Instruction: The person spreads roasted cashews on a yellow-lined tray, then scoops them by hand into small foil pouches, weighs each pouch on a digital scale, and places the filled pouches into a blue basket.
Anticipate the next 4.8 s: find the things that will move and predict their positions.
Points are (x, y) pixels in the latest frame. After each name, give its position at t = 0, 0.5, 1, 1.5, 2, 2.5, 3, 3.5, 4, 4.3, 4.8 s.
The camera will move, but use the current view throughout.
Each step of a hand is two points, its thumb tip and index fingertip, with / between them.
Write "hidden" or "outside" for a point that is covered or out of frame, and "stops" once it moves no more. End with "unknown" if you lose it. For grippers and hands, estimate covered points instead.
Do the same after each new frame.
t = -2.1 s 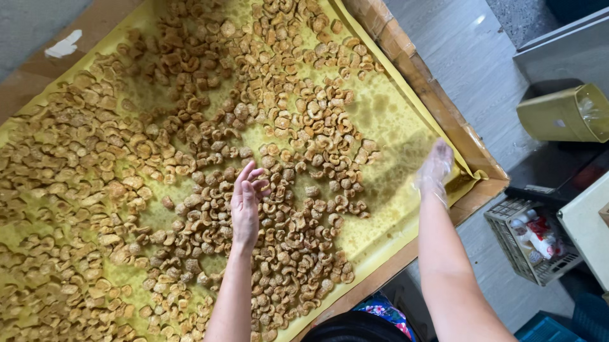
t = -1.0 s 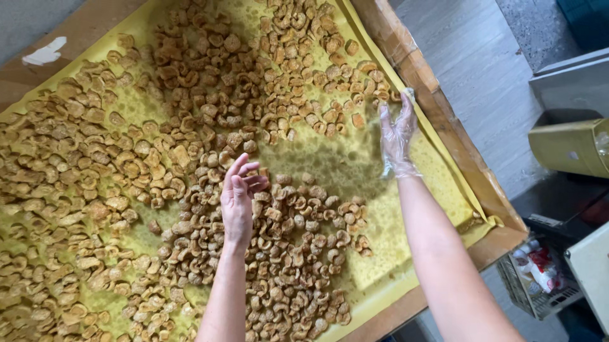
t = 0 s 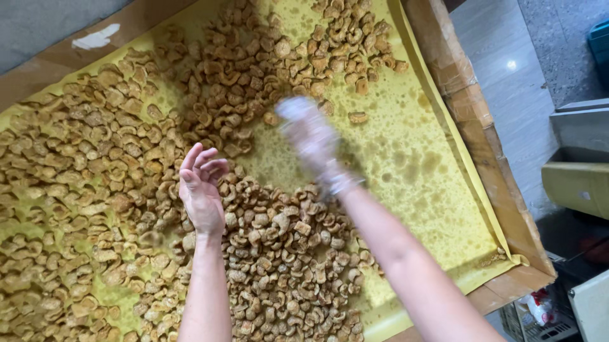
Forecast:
pile of golden-brown roasted snack pieces: (209, 171) (206, 143) (179, 164) (195, 144) (160, 191) (126, 238) (162, 227) (149, 250) (93, 317) outside (137, 318)
left hand: (181, 176)/(196, 146) (184, 138)/(184, 118) (144, 156)/(141, 136) (170, 141)/(166, 119) (134, 155)/(129, 133) (55, 230)/(55, 207) (89, 219)/(88, 191) (93, 241)/(92, 212) (51, 333)/(56, 301) outside/(38, 309) (106, 298)/(111, 257)
right hand: (287, 129)/(285, 115) (341, 35)/(353, 17) (219, 127)/(212, 117) outside unknown

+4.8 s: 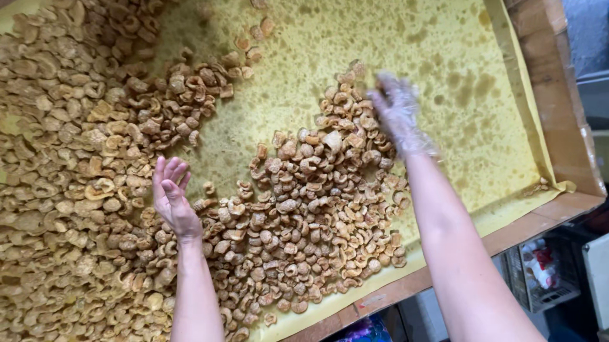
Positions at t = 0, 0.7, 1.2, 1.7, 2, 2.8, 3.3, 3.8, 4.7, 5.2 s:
pile of golden-brown roasted snack pieces: (205, 199) (117, 235) (162, 206) (184, 211) (133, 226) (159, 210) (135, 230) (89, 249) (77, 258) (93, 227)
left hand: (165, 186)/(160, 158) (98, 247)/(109, 214) (175, 227)/(178, 199) (208, 208)/(206, 181) (169, 240)/(174, 212) (198, 236)/(199, 204) (159, 262)/(168, 227) (90, 306)/(106, 269) (94, 298)/(112, 256) (112, 274)/(127, 235)
right hand: (369, 94)/(376, 82) (147, 260)/(150, 237) (425, 160)/(438, 146) (362, 174)/(377, 153) (227, 242)/(241, 216) (402, 173)/(427, 172) (343, 236)/(360, 235) (187, 285)/(209, 270) (190, 277)/(205, 251) (289, 219)/(293, 211)

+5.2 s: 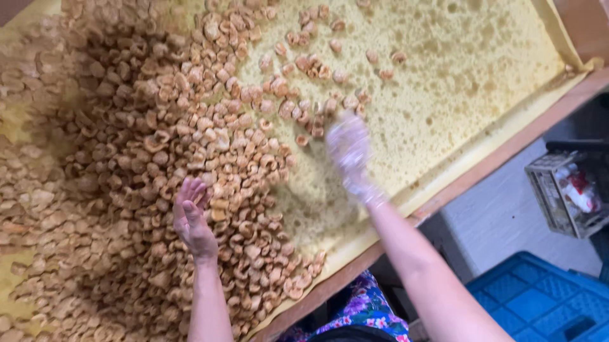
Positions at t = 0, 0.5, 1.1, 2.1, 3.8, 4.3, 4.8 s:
pile of golden-brown roasted snack pieces: (157, 171) (165, 153) (133, 186) (153, 150) hidden (118, 119) (93, 190)
left hand: (185, 204)/(187, 179) (195, 178)/(189, 159) (148, 220)/(143, 196) (168, 168)/(163, 153) (119, 85)/(117, 68) (87, 112)/(85, 98) (32, 167)/(35, 143)
right hand: (331, 142)/(333, 134) (314, 93)/(316, 89) (198, 260)/(193, 245) (219, 123)/(212, 98) unknown

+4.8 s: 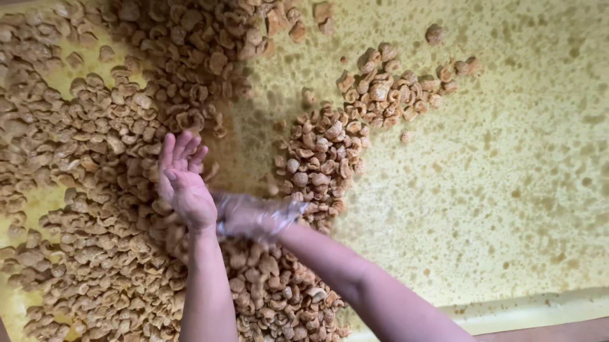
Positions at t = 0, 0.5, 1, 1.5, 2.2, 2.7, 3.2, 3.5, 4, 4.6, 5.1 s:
pile of golden-brown roasted snack pieces: (181, 181) (232, 150) (222, 156) (207, 160) (187, 170) (165, 239) (164, 282) (176, 272) (183, 270) (168, 274) (166, 250)
left hand: (168, 173)/(170, 134) (264, 134)/(264, 104) (268, 145)/(267, 115) (249, 147)/(250, 117) (231, 156)/(232, 123) (150, 246)/(158, 200) (129, 305)/(139, 250) (159, 305)/(168, 252) (181, 311)/(187, 257) (158, 313)/(166, 256) (185, 302)/(202, 248)
right hand: (209, 230)/(201, 206) (468, 39)/(496, 22) (292, 207)/(284, 183) (430, 52)/(447, 34) (260, 184)/(255, 162) (210, 319)/(200, 290) (327, 214)/(315, 208) (265, 276)/(266, 254) (334, 245)/(340, 224) outside/(200, 330) (321, 293)/(326, 275)

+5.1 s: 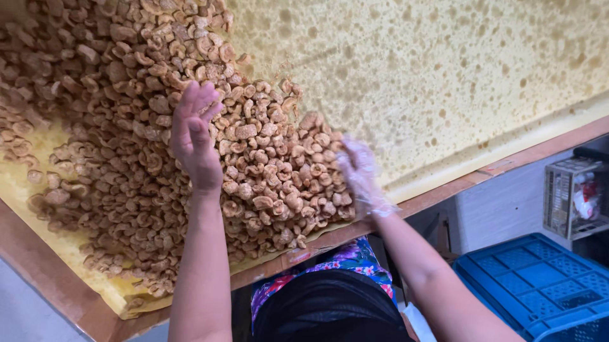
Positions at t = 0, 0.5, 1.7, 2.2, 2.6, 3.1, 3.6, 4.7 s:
pile of golden-brown roasted snack pieces: (176, 147) (167, 155) (141, 84) (137, 142) (107, 140) (144, 126) (134, 158) (114, 130)
left hand: (196, 124)/(199, 84) (188, 135)/(191, 103) (64, 65)/(65, 44) (13, 147)/(12, 120) (24, 151)/(26, 123) (52, 88)/(50, 63) (21, 150)/(18, 119) outside
right hand: (340, 156)/(341, 141) (232, 228)/(225, 200) outside (121, 202)/(107, 174) (139, 49)/(133, 52) (189, 35)/(184, 30) (152, 231)/(140, 207) (40, 0)/outside

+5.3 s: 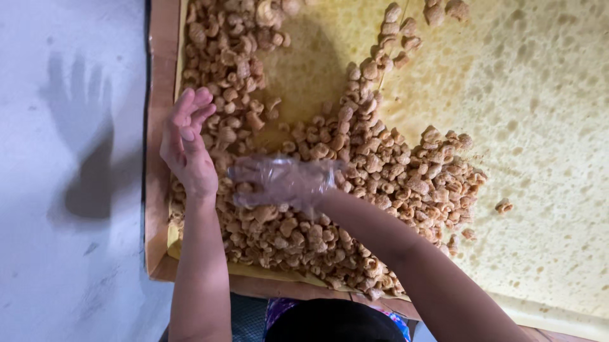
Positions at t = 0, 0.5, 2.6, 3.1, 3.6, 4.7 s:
pile of golden-brown roasted snack pieces: (304, 181) (294, 164) hidden hidden (272, 133) (325, 195)
left hand: (187, 133)/(191, 93) (196, 83)/(204, 48) (180, 22)/outside (177, 31)/(182, 0) (161, 41)/(164, 6) (301, 116)/(304, 87)
right hand: (239, 207)/(230, 174) outside unknown

